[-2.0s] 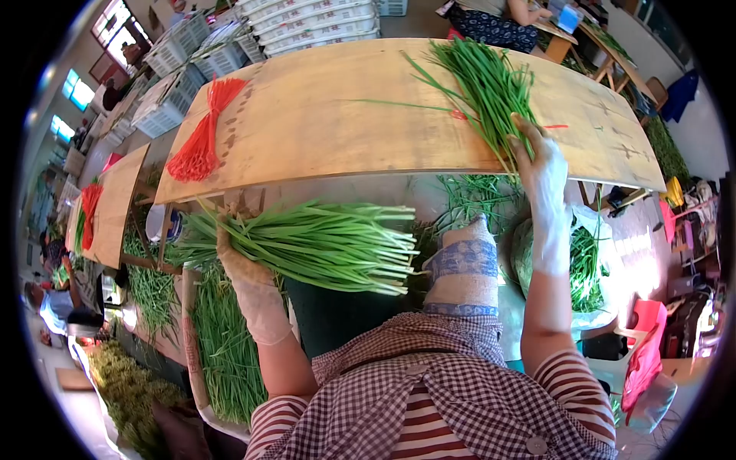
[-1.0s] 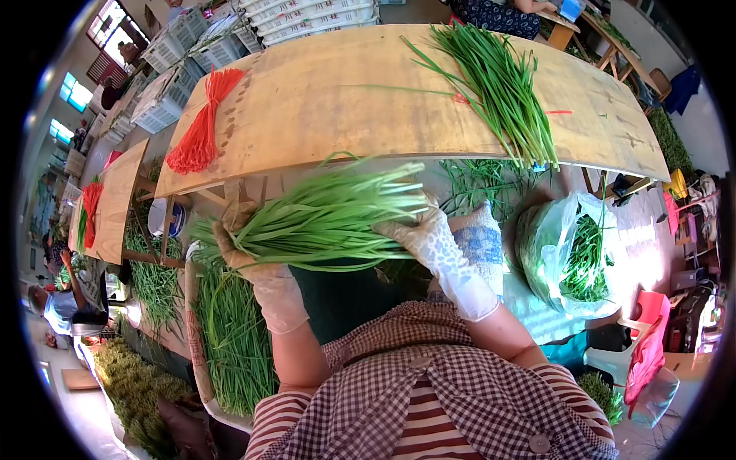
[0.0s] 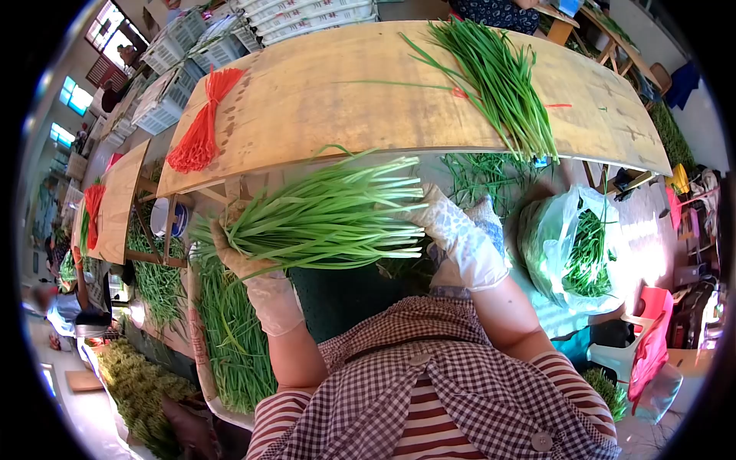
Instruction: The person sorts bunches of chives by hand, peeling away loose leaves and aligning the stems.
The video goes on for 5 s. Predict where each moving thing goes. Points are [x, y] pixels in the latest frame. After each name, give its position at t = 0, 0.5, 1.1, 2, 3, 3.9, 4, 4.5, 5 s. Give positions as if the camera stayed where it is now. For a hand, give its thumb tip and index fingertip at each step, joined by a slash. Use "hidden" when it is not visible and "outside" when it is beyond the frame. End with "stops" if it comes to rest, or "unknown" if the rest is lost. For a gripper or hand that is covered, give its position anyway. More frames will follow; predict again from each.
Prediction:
bunch of green chives: [316, 219] [317, 221] [323, 224] [321, 229] [293, 225] [309, 225] [309, 225] [309, 220] [293, 205]
left hand: [211, 223]/[226, 217] [214, 216]/[231, 217] [217, 217]/[230, 215] [215, 222]/[225, 217] [204, 237]/[209, 224] [213, 230]/[226, 219] [217, 226]/[227, 218] [218, 226]/[237, 209] [203, 236]/[206, 221]
right hand: [380, 212]/[377, 195] [383, 220]/[377, 198] [393, 218]/[384, 206] [389, 231]/[382, 212] [451, 199]/[451, 183] [410, 211]/[406, 190] [389, 220]/[386, 196] [429, 217]/[427, 176] [428, 203]/[421, 189]

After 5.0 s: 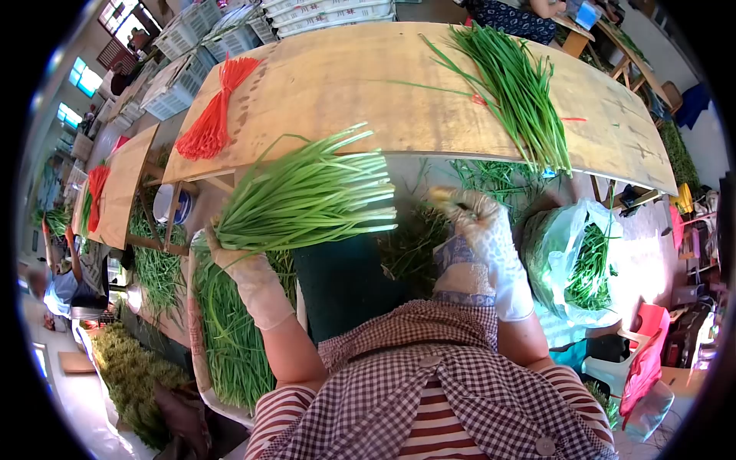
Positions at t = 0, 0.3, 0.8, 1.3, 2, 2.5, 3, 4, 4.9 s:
bunch of green chives: [305, 200] [315, 198] [321, 197] [319, 206] [324, 210] [309, 215] [321, 216] [308, 219] [311, 221]
left hand: [210, 226]/[214, 211] [216, 222]/[224, 217] [224, 220]/[234, 219] [219, 221]/[228, 219] [220, 218]/[230, 217] [206, 223]/[214, 223] [212, 216]/[224, 217] [203, 226]/[210, 225] [211, 222]/[223, 219]
right hand: [445, 208]/[438, 193] [387, 211]/[391, 198] [382, 205]/[383, 199] [416, 194]/[415, 180] [385, 248]/[371, 221] [435, 236]/[422, 232] [380, 243]/[376, 235] [375, 224]/[372, 209] [365, 265]/[361, 250]

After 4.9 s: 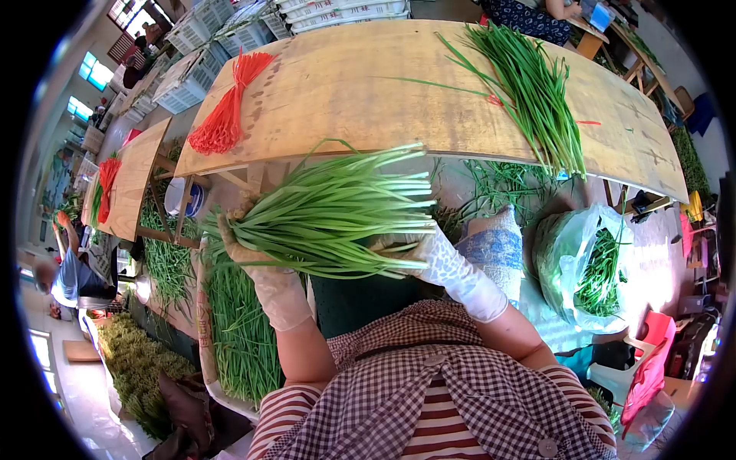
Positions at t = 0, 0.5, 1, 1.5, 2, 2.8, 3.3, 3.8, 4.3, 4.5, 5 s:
bunch of green chives: [324, 219] [301, 217] [319, 224] [342, 234] [332, 249] [300, 258] [297, 257] [306, 262] [298, 265] [293, 267] [287, 281]
left hand: [223, 217]/[236, 214] [221, 230]/[228, 211] [249, 225]/[239, 205] [229, 211]/[242, 211] [209, 207]/[220, 221] [205, 238]/[203, 228] [278, 241]/[266, 223] [220, 244]/[234, 237] [187, 260]/[205, 264] [185, 270]/[202, 269] [188, 298]/[208, 295]
right hand: [379, 265]/[375, 249] [460, 213]/[464, 202] [389, 228]/[383, 227] [410, 225]/[404, 223] [423, 237]/[421, 223] [433, 246]/[420, 241] [396, 268]/[394, 255] [404, 270]/[402, 265] [422, 240]/[417, 217] [405, 262]/[401, 251] [425, 204]/[422, 196]

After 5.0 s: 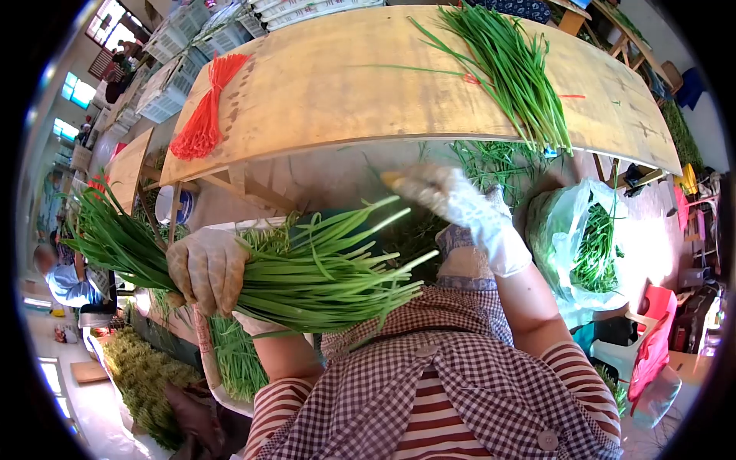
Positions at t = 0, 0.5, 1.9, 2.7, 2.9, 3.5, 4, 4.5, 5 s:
bunch of green chives: [265, 278] [267, 262] [307, 235] [303, 228] [301, 226] [298, 229] [320, 232] [295, 238] [294, 217]
left hand: [171, 302]/[189, 298] [154, 275]/[169, 271] [214, 211]/[227, 220] [209, 204]/[218, 215] [209, 208]/[219, 218] [208, 207]/[218, 217] [228, 203]/[235, 198] [199, 208]/[205, 217] [206, 212]/[215, 214]
right hand: [401, 189]/[399, 181] [426, 195]/[424, 182] [397, 220]/[373, 206] [392, 204]/[387, 168] [406, 167]/[409, 158] [394, 231]/[397, 218] [399, 180]/[392, 150] [449, 189]/[440, 190] [375, 215]/[365, 195]

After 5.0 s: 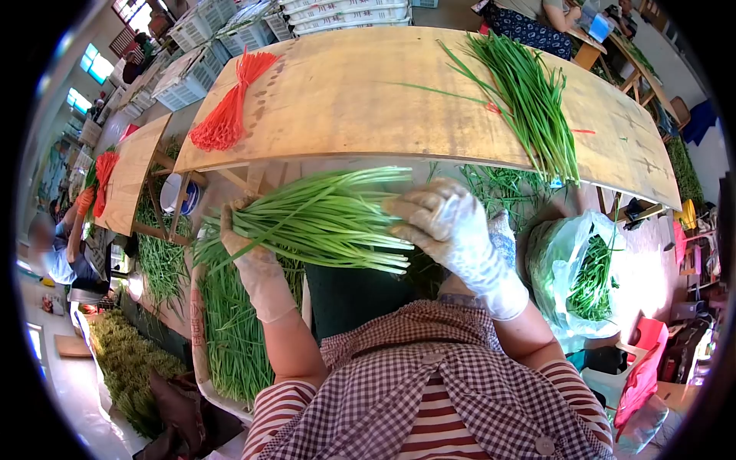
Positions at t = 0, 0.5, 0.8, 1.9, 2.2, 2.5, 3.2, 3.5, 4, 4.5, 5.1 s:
bunch of green chives: [313, 221] [308, 207] [323, 218] [333, 205] [337, 200] [315, 199] [322, 207] [325, 193] [304, 189] [318, 203] [326, 202]
left hand: [225, 204]/[235, 208] [204, 210]/[215, 211] [223, 180]/[242, 163] [239, 192]/[249, 185] [238, 188]/[251, 190] [214, 200]/[225, 195] [219, 202]/[229, 202] [231, 199]/[241, 194] [240, 206]/[254, 190] [245, 214]/[257, 187] [253, 205]/[267, 192]
right hand: [401, 227]/[394, 207] [410, 301]/[402, 292] [425, 239]/[396, 213] [388, 232]/[386, 212] [399, 218]/[395, 198] [459, 209]/[455, 204] [391, 245]/[390, 223] [362, 267]/[359, 257] [432, 273]/[419, 261] [478, 261]/[463, 247] [386, 250]/[381, 235]

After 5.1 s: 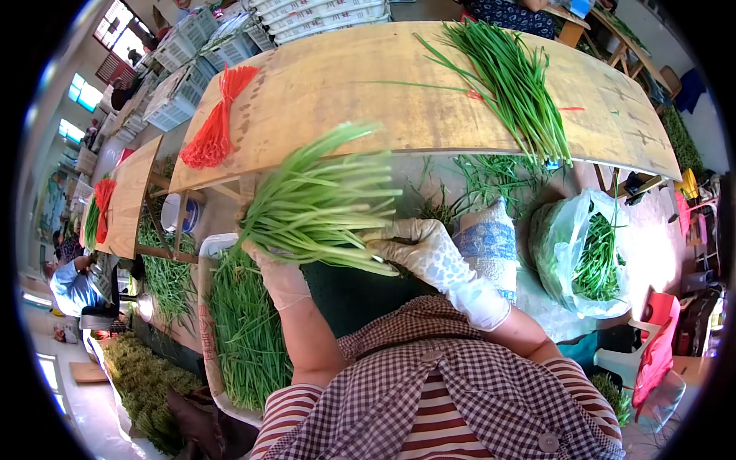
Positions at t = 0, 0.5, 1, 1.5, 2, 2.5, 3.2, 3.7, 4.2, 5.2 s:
bunch of green chives: [316, 207] [324, 205] [313, 199] [317, 214] [310, 222] [307, 229] [304, 246] [316, 243] [288, 249] [330, 95]
left hand: [245, 217]/[257, 203] [238, 216]/[249, 214] [233, 211]/[241, 204] [244, 213]/[252, 211] [210, 223]/[223, 236] [206, 227]/[220, 239] [202, 233]/[215, 242] [211, 213]/[224, 222] [196, 196]/[207, 210] [316, 165]/[324, 163]
right hand: [373, 249]/[368, 235] [374, 202]/[370, 196] [457, 192]/[448, 196] [391, 224]/[386, 215] [425, 195]/[420, 188] [386, 235]/[383, 224] [407, 254]/[385, 232] [387, 253]/[385, 234] [390, 275]/[380, 160] [330, 177]/[342, 155]

